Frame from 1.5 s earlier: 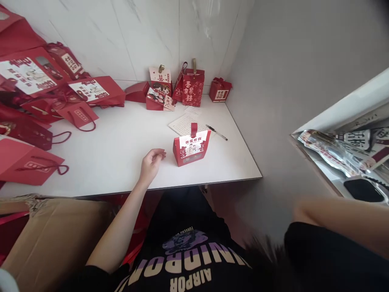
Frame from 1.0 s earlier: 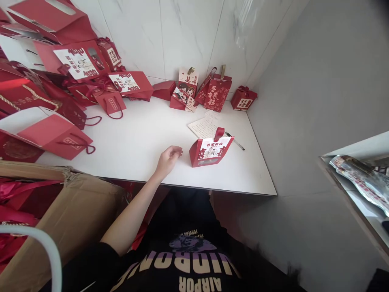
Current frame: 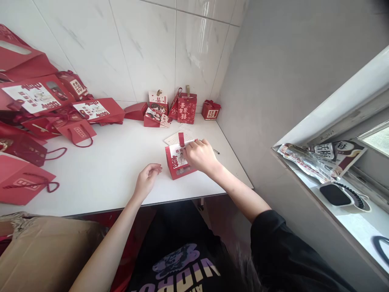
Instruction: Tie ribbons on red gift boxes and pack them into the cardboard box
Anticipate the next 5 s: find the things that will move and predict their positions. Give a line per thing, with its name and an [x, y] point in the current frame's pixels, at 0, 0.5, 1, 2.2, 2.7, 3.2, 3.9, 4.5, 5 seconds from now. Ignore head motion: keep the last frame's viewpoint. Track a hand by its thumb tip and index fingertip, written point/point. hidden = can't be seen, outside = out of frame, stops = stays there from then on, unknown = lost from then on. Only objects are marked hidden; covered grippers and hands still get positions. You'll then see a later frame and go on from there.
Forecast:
red gift box with wedding couple card: [181, 159] [181, 162] [184, 163] [177, 148] [177, 153] stops
left hand: [158, 169]/[161, 167] [157, 168]/[159, 166] [183, 143]/[182, 140] [175, 119]/[184, 115] [171, 123]/[184, 116] [176, 126]/[189, 113] stops
right hand: [188, 148]/[191, 154] [180, 147]/[179, 145] [185, 135]/[188, 144] [184, 121]/[182, 125] [184, 124]/[181, 127] [189, 124]/[186, 129] stops

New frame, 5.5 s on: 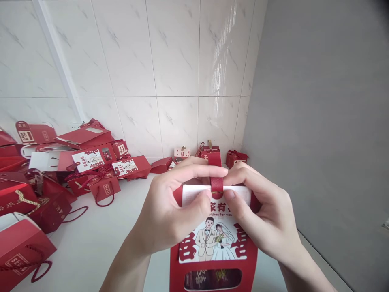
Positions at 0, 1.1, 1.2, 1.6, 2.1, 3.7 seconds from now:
red gift box with wedding couple card: [214, 239] [218, 239] [218, 238] [243, 169] [254, 173] [213, 172]
left hand: [209, 191]/[228, 174] [212, 194]/[228, 169] [214, 192]/[228, 167] [219, 205]/[199, 140] [231, 209]/[218, 149] [191, 152]/[193, 143]
right hand: [227, 191]/[225, 200] [228, 190]/[228, 199] [228, 189]/[229, 200] [299, 145]/[298, 150] [285, 144]/[289, 145] [240, 149]/[236, 159]

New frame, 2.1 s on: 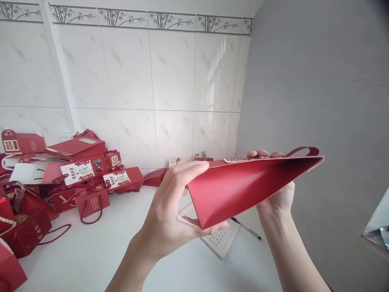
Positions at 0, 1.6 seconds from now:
red gift box with wedding couple card: [243, 187] [206, 185]
left hand: [223, 222]/[210, 165] [186, 166]/[188, 156]
right hand: [269, 160]/[273, 161] [231, 164]/[228, 172]

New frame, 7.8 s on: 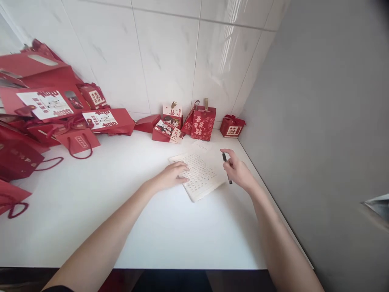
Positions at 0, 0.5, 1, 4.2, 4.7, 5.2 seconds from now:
red gift box with wedding couple card: [108, 121] [108, 121] [108, 121] [108, 121] [105, 122] [156, 109]
clear pen with black grip: [227, 168] [211, 179] [217, 178] hidden hidden hidden
notepad with handwriting: [199, 172] [183, 178] [182, 179] stops
left hand: [187, 180]/[190, 172] [172, 192]/[180, 171] [173, 193]/[181, 170] [151, 151]/[153, 148] [99, 122]/[100, 127] [127, 103]/[130, 105]
right hand: [227, 165]/[220, 153] [201, 166]/[203, 177] [194, 179]/[204, 188] unknown

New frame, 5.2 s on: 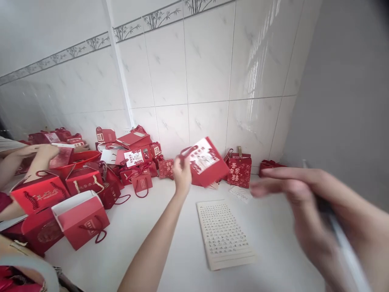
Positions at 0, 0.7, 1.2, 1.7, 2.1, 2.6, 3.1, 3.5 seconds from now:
red gift box with wedding couple card: [206, 162] [257, 257] hidden [228, 248] [240, 233] [247, 247] [247, 245] [246, 249]
clear pen with black grip: [337, 235] [302, 255] [304, 260] [330, 261] [306, 267] [310, 260] [284, 254] [297, 257]
left hand: [186, 158]/[187, 159] [230, 214]/[218, 215] [261, 237]/[258, 238] [241, 192]/[228, 204] [238, 196]/[226, 181] [229, 198]/[247, 183] [234, 203]/[253, 188] [230, 201]/[250, 186]
right hand: [272, 182]/[261, 176] [247, 190]/[259, 204] [251, 228]/[251, 235] [259, 192]/[254, 188] [258, 199]/[264, 203] [254, 191]/[256, 191] [249, 192]/[262, 199] [248, 197]/[251, 191]

